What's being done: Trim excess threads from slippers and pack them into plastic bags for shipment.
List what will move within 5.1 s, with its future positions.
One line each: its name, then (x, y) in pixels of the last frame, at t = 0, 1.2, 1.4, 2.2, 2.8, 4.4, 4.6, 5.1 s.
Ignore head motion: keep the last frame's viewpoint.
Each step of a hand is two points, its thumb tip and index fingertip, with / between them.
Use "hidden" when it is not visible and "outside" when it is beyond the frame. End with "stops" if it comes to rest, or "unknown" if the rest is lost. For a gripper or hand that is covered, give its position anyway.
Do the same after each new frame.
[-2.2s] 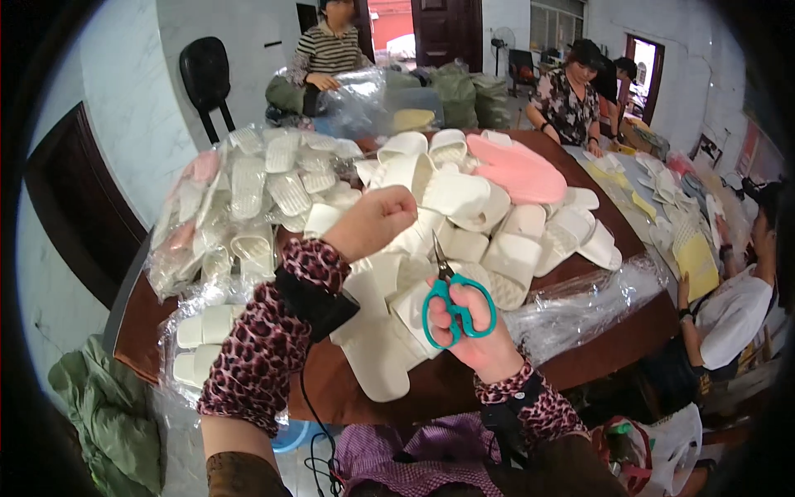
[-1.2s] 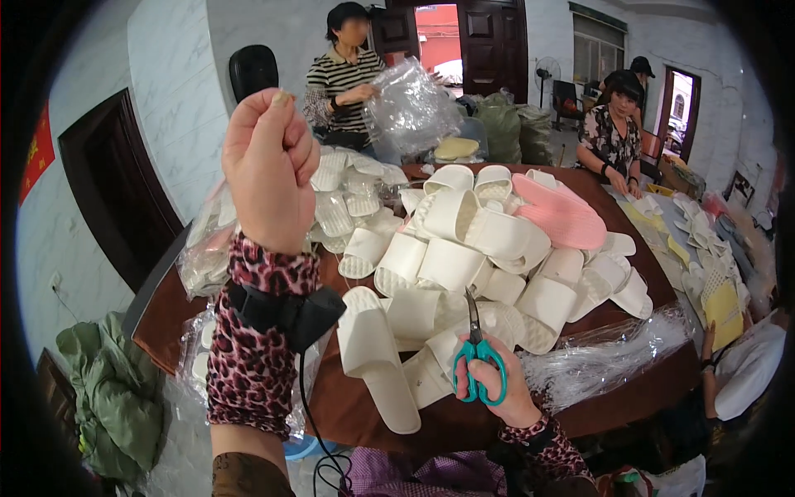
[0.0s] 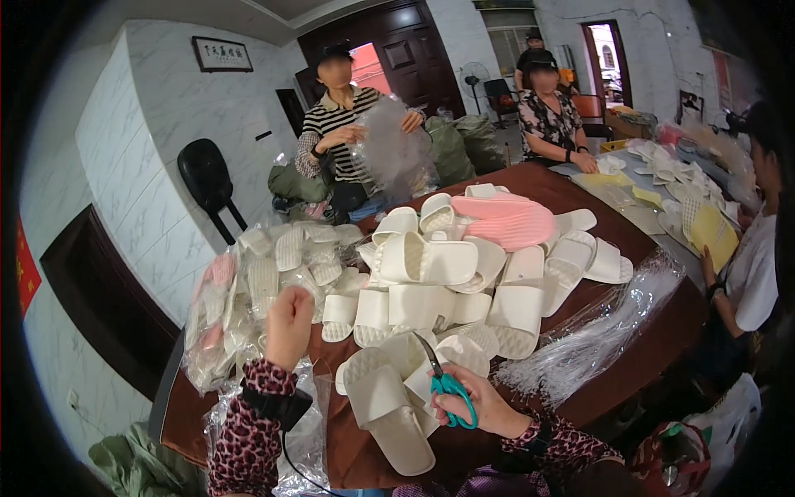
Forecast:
teal-handled scissors: (447, 388) (580, 418) (565, 424) (556, 435) (542, 425) (551, 472) (591, 472) (632, 459)
white slipper: (388, 414) (388, 414) (388, 414) (388, 414) (388, 414) (475, 429) (528, 436) (583, 412)
left hand: (308, 297)/(306, 299) (392, 362)/(385, 362) (436, 342)/(428, 346) (326, 312)/(325, 328) (342, 331)/(343, 330) (410, 391)/(405, 384) (365, 385)/(382, 392) (456, 411)/(453, 425)
right hand: (439, 400)/(431, 378) (570, 423)/(576, 400) (555, 430)/(562, 407) (546, 437)/(553, 415) (530, 433)/(538, 406) (527, 494)/(543, 449) (567, 489)/(583, 450) (613, 470)/(626, 434)

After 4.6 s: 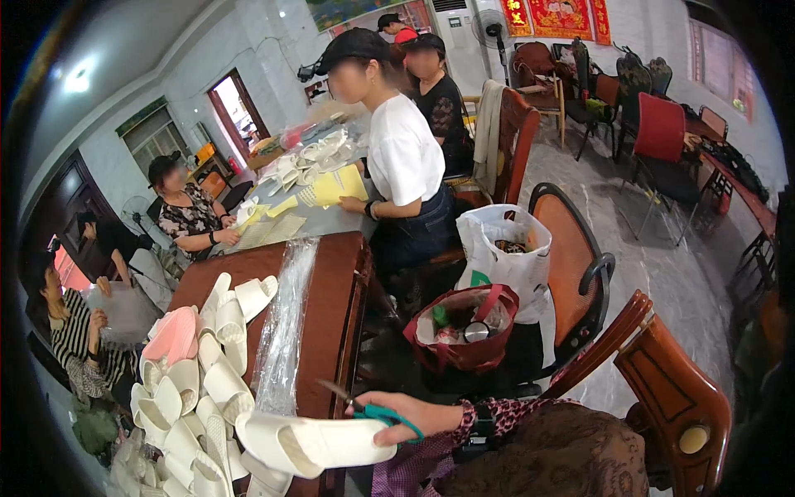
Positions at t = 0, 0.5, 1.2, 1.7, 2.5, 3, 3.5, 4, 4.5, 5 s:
teal-handled scissors: (379, 414) (391, 374) (382, 376) (353, 397) (338, 398) (321, 453) (312, 439) (276, 353) (271, 364) (275, 358)
white slipper: (317, 444) (323, 392) (297, 366) (289, 404) (285, 422) (273, 481) outside outside outside outside
left hand: outside (256, 478)/(269, 486) outside outside outside outside outside outside outside outside
right hand: (376, 441)/(351, 411) (382, 397)/(365, 369) (368, 377)/(340, 367) (337, 403)/(317, 391) (333, 420)/(311, 401) (321, 476)/(294, 449) (315, 458)/(292, 424) (280, 361)/(264, 341) (278, 367)/(278, 357) (288, 449)/(281, 434)

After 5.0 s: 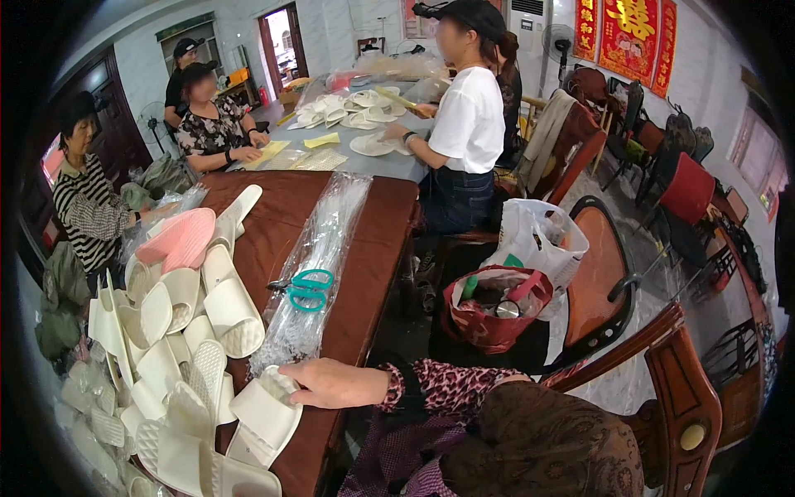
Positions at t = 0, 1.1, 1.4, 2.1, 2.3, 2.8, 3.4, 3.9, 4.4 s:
white slipper: (205, 466) (300, 392) (332, 394) (353, 399) (357, 396) (366, 404) (364, 412) (287, 450) hidden
white slipper with size sticker: (265, 417) (373, 358) (394, 354) (421, 390) (421, 388) (426, 388) (419, 397) (350, 415) (418, 423)
left hand: (239, 493)/(230, 488) (328, 444)/(316, 423) (360, 436)/(341, 413) (399, 436)/(380, 411) (403, 430)/(384, 407) (413, 433)/(389, 415) (420, 438)/(396, 413) (378, 478)/(328, 442) outside
right hand: (297, 395)/(289, 376) (354, 283)/(336, 278) (385, 292)/(373, 286) (414, 332)/(404, 327) (418, 326)/(408, 320) (425, 322)/(415, 316) (413, 325)/(399, 316) (680, 285)/(650, 193) (721, 386)/(712, 442)

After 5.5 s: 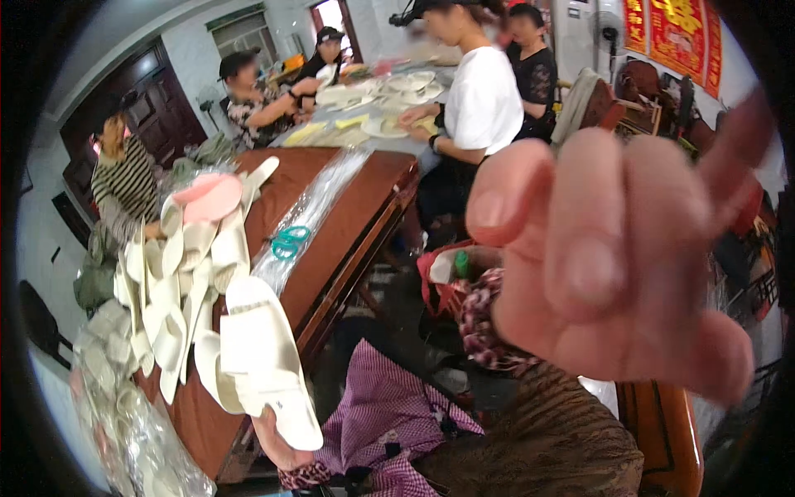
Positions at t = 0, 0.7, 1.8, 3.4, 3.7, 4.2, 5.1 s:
white slipper: (216, 370) (206, 378) (234, 434) (275, 364) (275, 374) (276, 369) (299, 324)
white slipper with size sticker: (271, 360) (245, 369) (320, 334) (305, 298) (298, 307) (300, 306) (331, 274)
left hand: (261, 407)/(260, 387) (242, 422)/(239, 401) (290, 428)/(274, 400) (251, 414)/(245, 396) (242, 415)/(236, 400) (233, 411)/(225, 396) (236, 373)/(230, 365)
right hand: (710, 252)/(625, 68) (617, 284)/(548, 169) (339, 336)/(326, 321) (327, 367)/(317, 346) (323, 372)/(313, 352) (326, 370)/(314, 353) (346, 340)/(335, 320)

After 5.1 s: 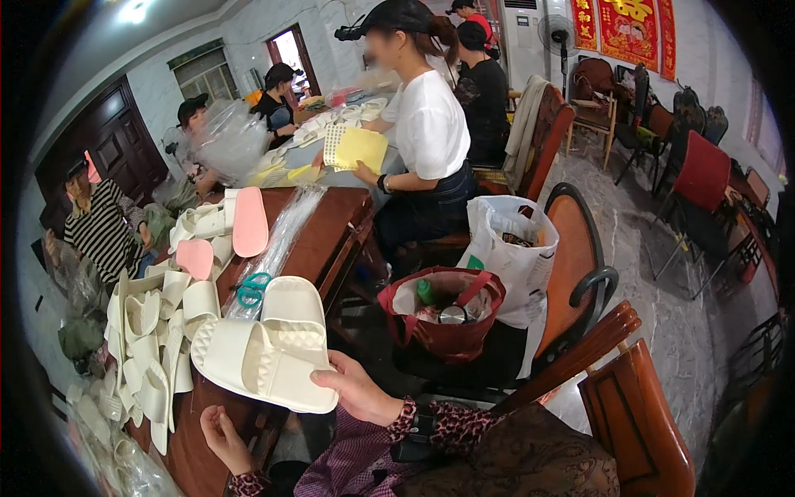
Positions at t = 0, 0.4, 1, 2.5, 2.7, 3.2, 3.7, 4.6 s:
white slipper: (263, 364) (263, 372) (239, 321) (119, 301) stops
white slipper with size sticker: (294, 313) (294, 318) (320, 267) hidden hidden hidden hidden hidden
white slipper with plastic tie: (155, 400) (155, 400) (157, 395) (155, 391) (143, 389) (136, 384) (133, 372) (190, 355)
white slipper with sticker and plastic tie: (173, 360) (173, 360) (173, 360) (178, 369) (174, 378) (168, 350) (189, 360) (224, 397)
left hand: (221, 414)/(214, 407) (220, 417)/(215, 411) (138, 400)/(129, 392) (143, 413)/(147, 410) (135, 417)/(138, 412) (129, 414)/(127, 404) (134, 409)/(128, 397) (168, 399)/(164, 380)
right hand: (316, 374)/(305, 357) (315, 378)/(304, 360) (338, 319)/(334, 301) (182, 334)/(183, 327) (176, 340)/(179, 333) (165, 308)/(165, 304) (161, 301)/(166, 307) (180, 334)/(182, 338)

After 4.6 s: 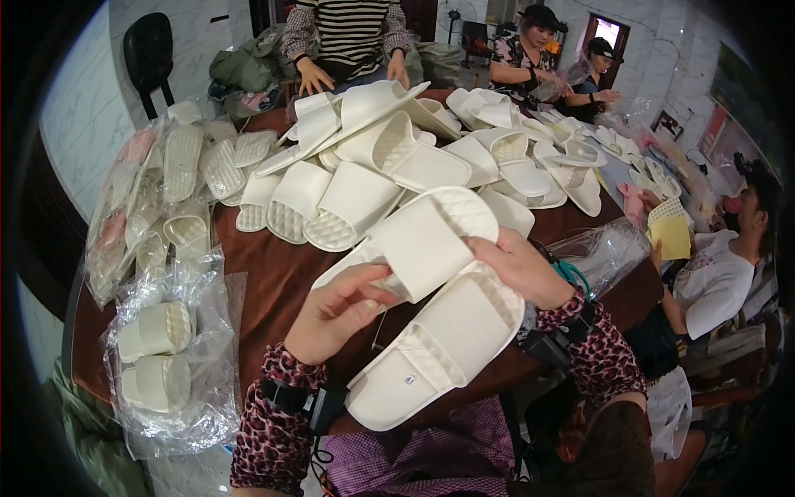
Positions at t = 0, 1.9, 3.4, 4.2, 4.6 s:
white slipper with plastic tie: (416, 246) (589, 158) stops
white slipper with sticker and plastic tie: (435, 348) (592, 192) stops
left hand: (375, 307)/(384, 269) (282, 257)/(280, 246) (282, 251)/(286, 255) (283, 247)/(286, 248) (282, 242)/(280, 229)
right hand: (469, 245)/(452, 241) (542, 279)/(549, 268) (547, 276)/(551, 273) (550, 279)/(554, 273) (554, 276)/(558, 275)

